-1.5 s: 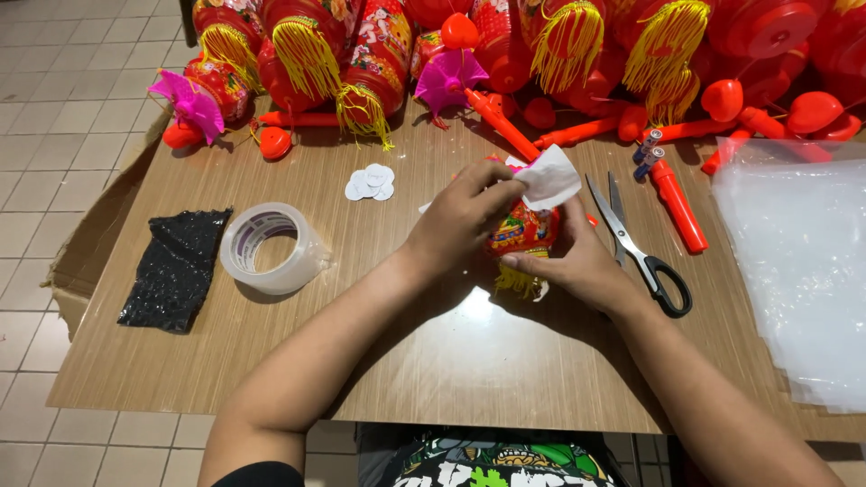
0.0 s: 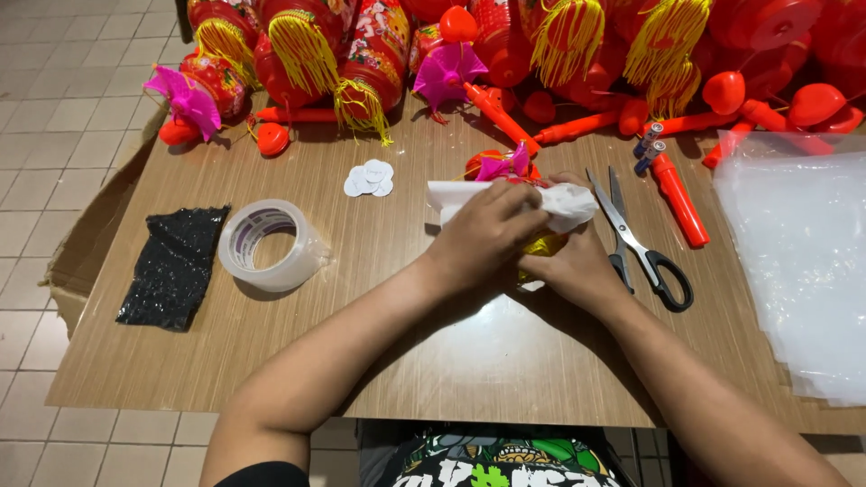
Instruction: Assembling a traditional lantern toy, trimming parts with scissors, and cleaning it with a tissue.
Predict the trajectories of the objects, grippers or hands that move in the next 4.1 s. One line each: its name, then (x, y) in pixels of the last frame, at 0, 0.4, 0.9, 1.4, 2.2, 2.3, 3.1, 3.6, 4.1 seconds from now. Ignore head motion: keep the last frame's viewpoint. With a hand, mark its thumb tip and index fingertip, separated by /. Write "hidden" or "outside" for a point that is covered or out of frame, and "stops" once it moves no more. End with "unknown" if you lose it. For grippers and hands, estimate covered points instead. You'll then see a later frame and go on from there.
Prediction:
red toy lantern with yellow tassel and pink top: (528, 216) (531, 215) (534, 210) (531, 209) (530, 199) (530, 192) (530, 216) (529, 210) (520, 219)
white tissue: (548, 203) (542, 192) (543, 176) (528, 153) (550, 193) (561, 204) (544, 193) (531, 155) (531, 159)
left hand: (544, 229)/(546, 215) (544, 223)/(546, 204) (529, 216)/(535, 188) (546, 237)/(529, 173) (545, 241)/(547, 198) (553, 245)/(554, 209) (540, 224)/(547, 196) (529, 206)/(521, 173) (530, 212)/(526, 181)
right hand: (514, 254)/(534, 200) (515, 260)/(556, 192) (512, 250)/(564, 176) (507, 254)/(557, 170) (516, 251)/(557, 179) (522, 250)/(551, 182) (527, 263)/(532, 211) (504, 264)/(545, 182) (500, 273)/(528, 183)

